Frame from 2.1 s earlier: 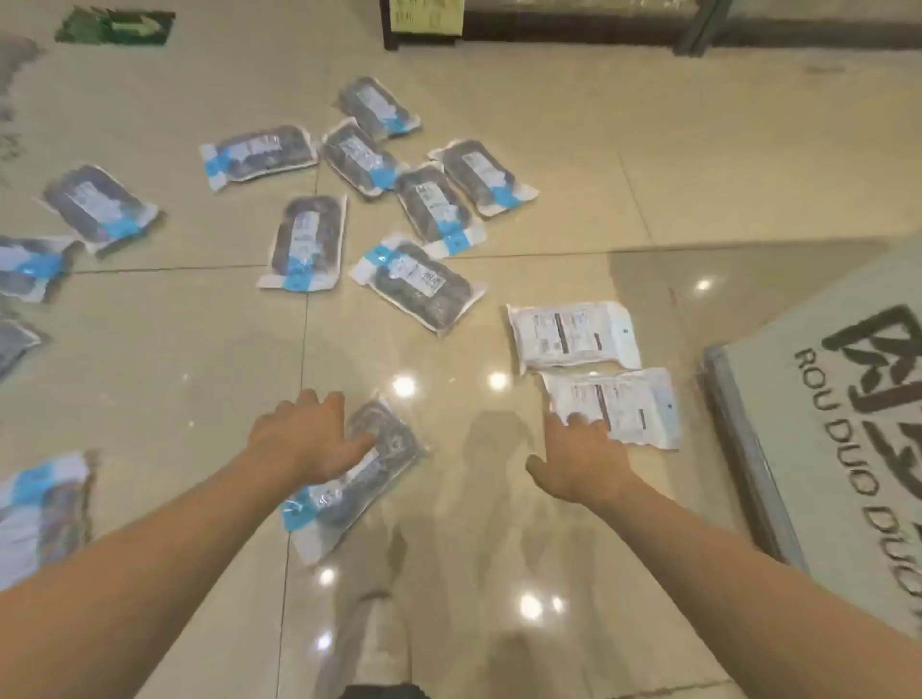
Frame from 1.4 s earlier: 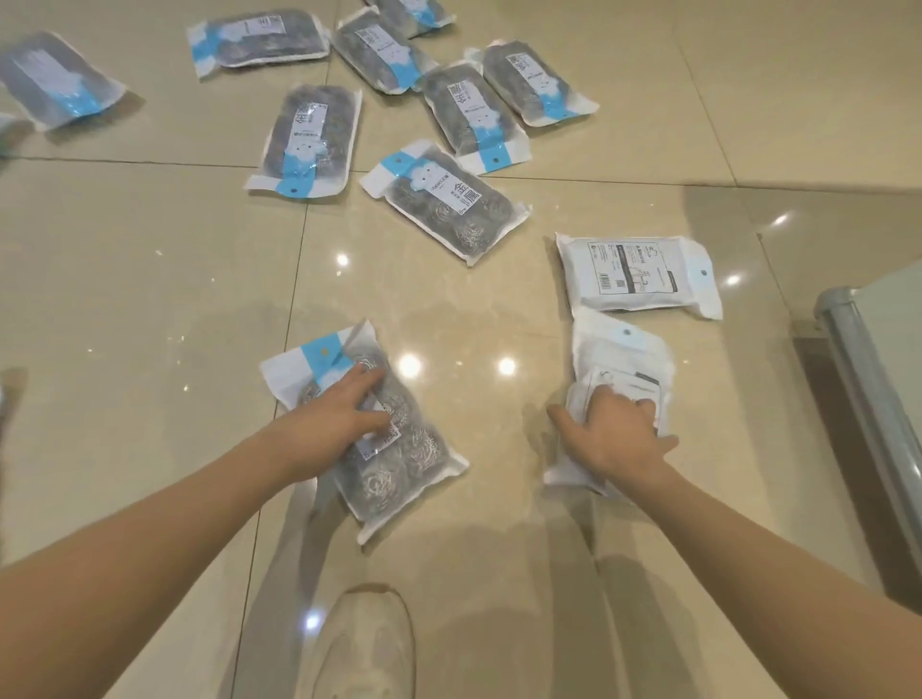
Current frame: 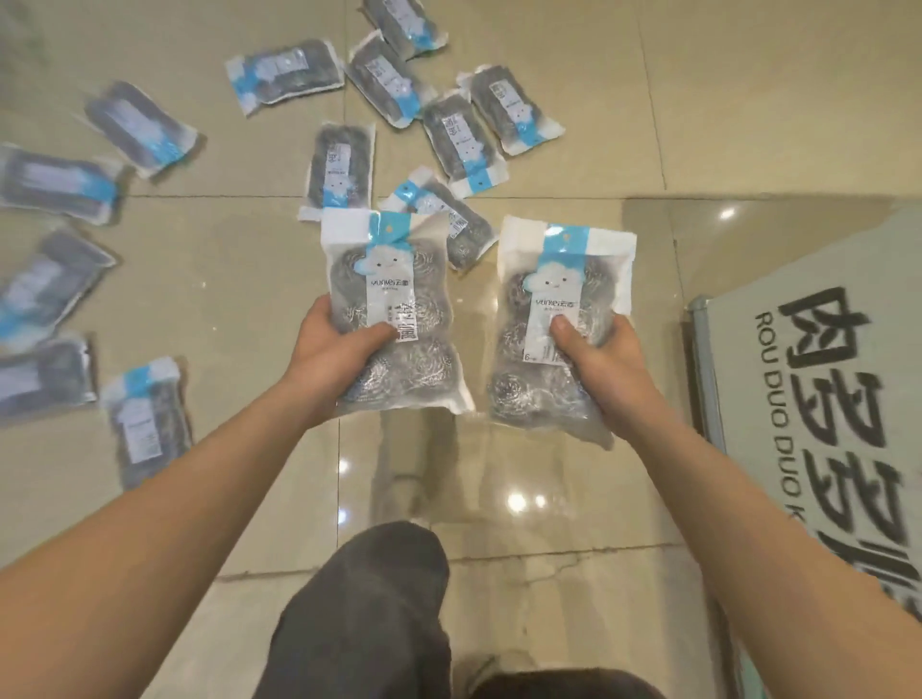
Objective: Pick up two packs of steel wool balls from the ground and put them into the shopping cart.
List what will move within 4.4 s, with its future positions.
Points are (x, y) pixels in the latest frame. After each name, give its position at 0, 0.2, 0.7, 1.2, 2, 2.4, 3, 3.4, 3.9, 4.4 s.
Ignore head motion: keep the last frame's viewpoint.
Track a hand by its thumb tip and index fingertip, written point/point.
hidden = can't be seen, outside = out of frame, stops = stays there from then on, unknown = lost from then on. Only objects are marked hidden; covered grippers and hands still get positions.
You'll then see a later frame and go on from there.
steel wool ball pack: (393, 311) (304, 156) hidden hidden hidden outside outside outside stops
steel wool ball pack: (559, 329) (668, 158) hidden hidden hidden outside outside outside stops
left hand: (392, 336)/(366, 308) (300, 141)/(233, 128) unknown
right hand: (553, 321)/(567, 317) (686, 93)/(681, 150) unknown

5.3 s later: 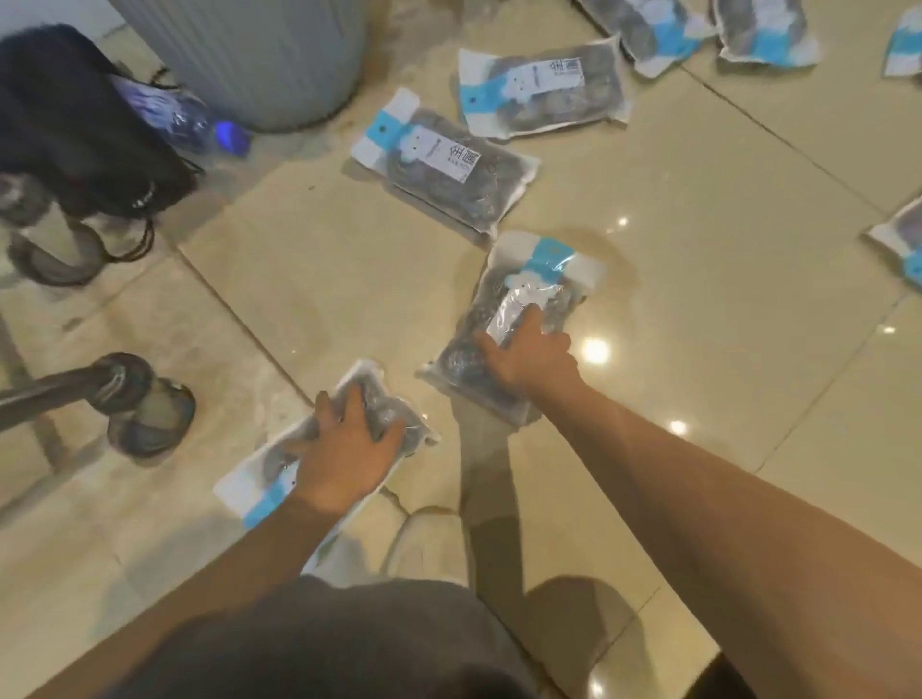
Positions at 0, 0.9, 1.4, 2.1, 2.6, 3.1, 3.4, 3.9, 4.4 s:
steel wool ball pack: (326, 458) (380, 355) hidden hidden hidden hidden hidden hidden hidden
left hand: (406, 422)/(376, 388) (401, 362)/(336, 346) unknown
right hand: (477, 331)/(535, 312) (519, 361)/(549, 334) unknown

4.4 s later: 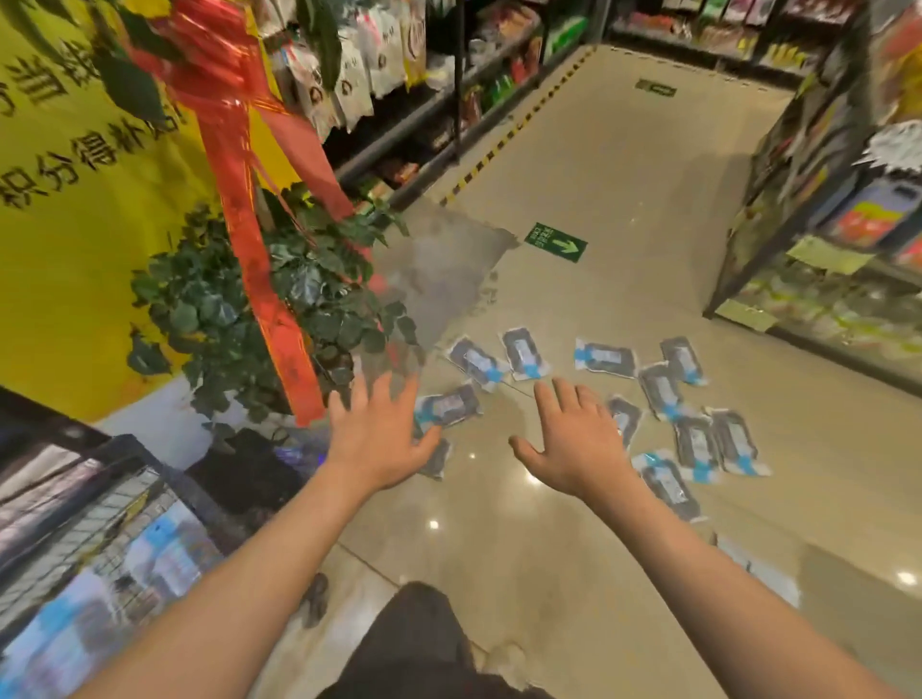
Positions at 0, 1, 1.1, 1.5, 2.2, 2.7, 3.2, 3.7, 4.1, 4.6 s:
steel wool ball pack: (431, 454) (416, 448) (412, 451) (416, 448) (439, 427) (420, 414) (157, 626) (16, 693) (73, 645) (98, 651)
steel wool ball pack: (448, 408) (446, 406) (445, 406) (454, 420) (491, 410) (501, 366) (285, 520) (128, 582) (180, 569) (184, 564)
left hand: (440, 423)/(413, 372) (438, 441)/(419, 431) (437, 446)/(418, 437) (436, 449)/(422, 449) (441, 430)/(438, 425) (416, 396)/(402, 402) (72, 648)/(53, 656) outside (9, 654)/outside (39, 653)/(35, 692)
right hand: (512, 440)/(541, 393) (464, 419)/(459, 405) (460, 411)/(451, 397) (455, 427)/(469, 408) (486, 411)/(501, 396) (502, 351)/(520, 332) (249, 542)/(273, 512) (65, 596)/(98, 554) (134, 583)/(159, 555) (142, 567)/(195, 524)

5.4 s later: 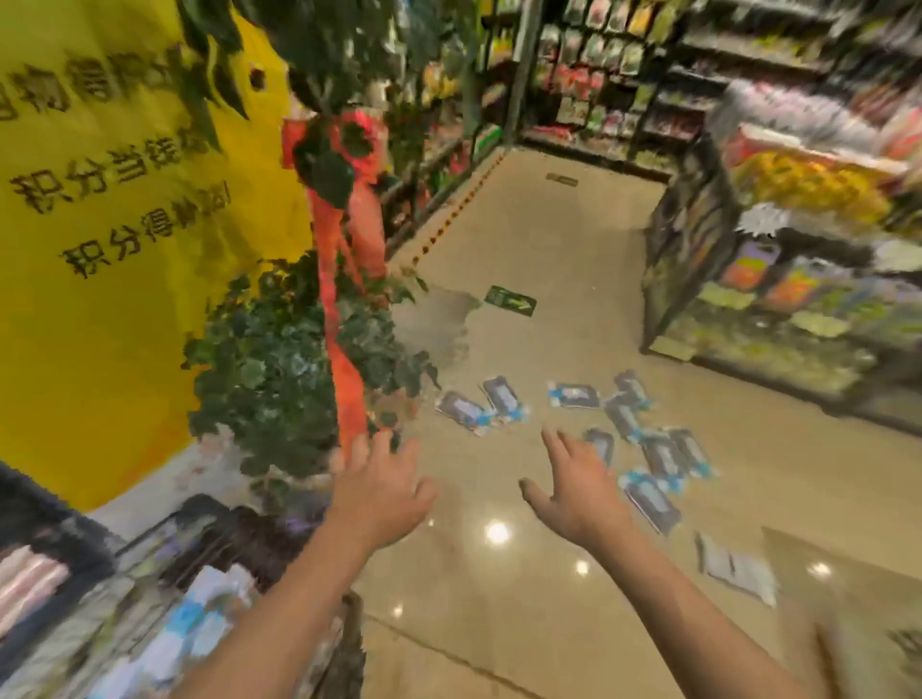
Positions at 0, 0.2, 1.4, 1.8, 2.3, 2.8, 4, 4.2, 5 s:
steel wool ball pack: (598, 447) (598, 447) (598, 447) (597, 455) (594, 484) (598, 483) (735, 296) (729, 320) outside
steel wool ball pack: (651, 502) (651, 502) (651, 502) (640, 497) (645, 498) (639, 498) (780, 313) (761, 314) (545, 633)
left hand: (426, 494)/(405, 475) (598, 472)/(574, 426) (632, 467)/(620, 456) (614, 468)/(599, 443) (588, 481)/(591, 485) (605, 483)/(584, 478) (715, 287)/(700, 291) (709, 312)/(684, 317) outside
right hand: (521, 478)/(545, 429) (722, 517)/(747, 477) (673, 499)/(679, 491) (646, 502)/(663, 492) (645, 501)/(667, 503) (638, 499)/(652, 506) (788, 307)/(779, 311) (768, 308)/(747, 312) (555, 639)/(528, 620)

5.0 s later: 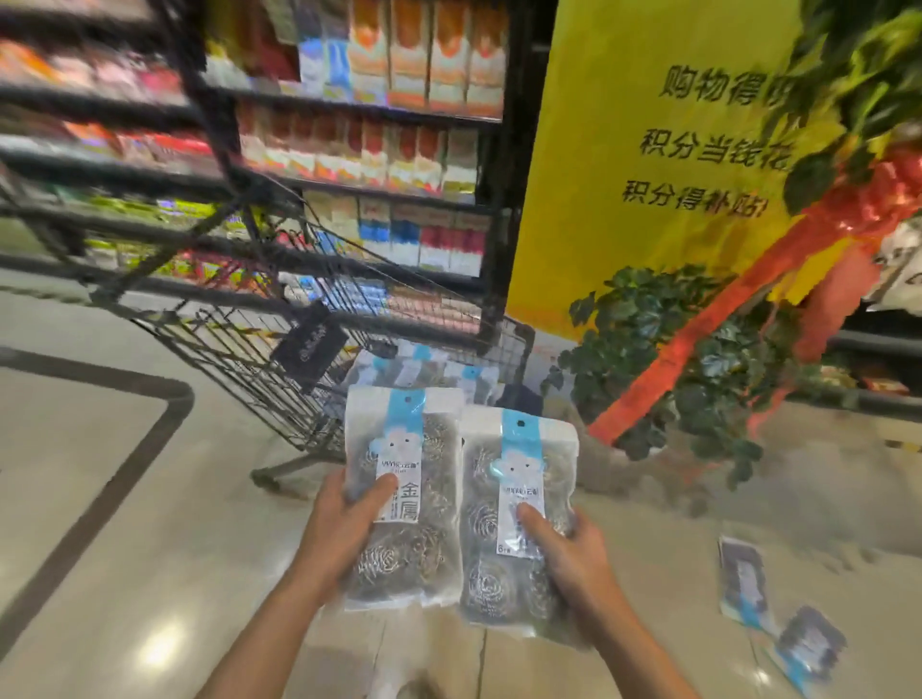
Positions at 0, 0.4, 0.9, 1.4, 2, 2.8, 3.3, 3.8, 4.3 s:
steel wool ball pack: (402, 496) (359, 368) (347, 350) (358, 372) stops
steel wool ball pack: (517, 519) (441, 397) (448, 383) (456, 387) stops
left hand: (407, 471)/(371, 459) (354, 350)/(341, 351) (348, 340)/(334, 341) (359, 379)/(346, 361) (390, 296)/(394, 288) (592, 606)/(690, 588) outside outside outside
right hand: (515, 517)/(522, 513) (440, 386)/(451, 389) (440, 363)/(452, 388) (450, 378)/(470, 369) (454, 302)/(493, 305) outside outside unknown

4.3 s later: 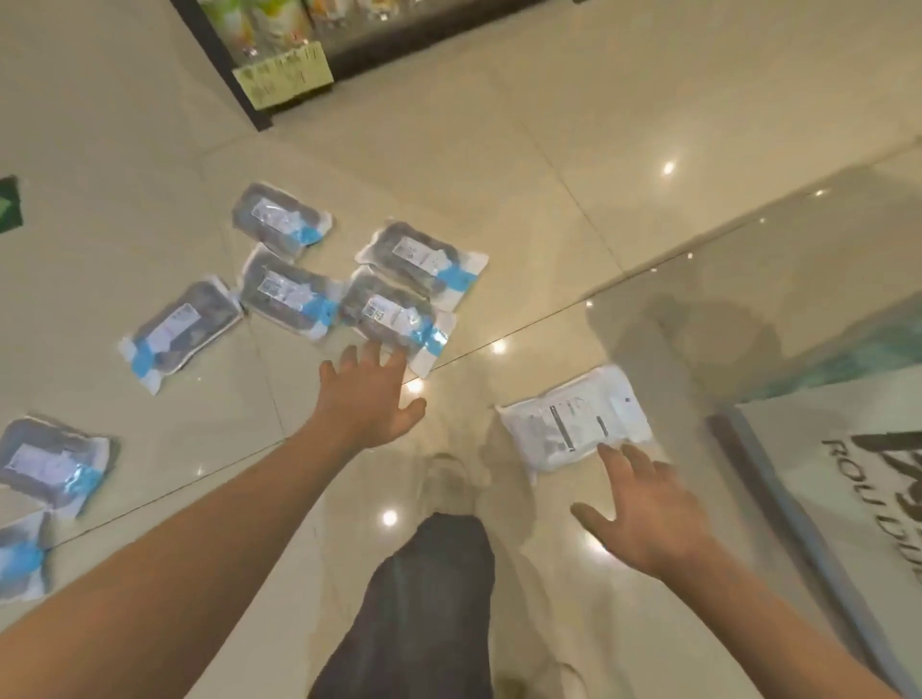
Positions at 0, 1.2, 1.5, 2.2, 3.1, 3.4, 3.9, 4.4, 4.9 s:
steel wool ball pack: (395, 317) (435, 377) (430, 367) hidden hidden hidden hidden hidden hidden
steel wool ball pack: (573, 419) (548, 339) (558, 362) hidden hidden hidden hidden hidden hidden
left hand: (423, 402)/(402, 345) (450, 372)/(416, 376) (440, 362)/(427, 374) unknown
right hand: (572, 500)/(602, 440) (543, 360)/(563, 329) (563, 362)/(558, 359) unknown

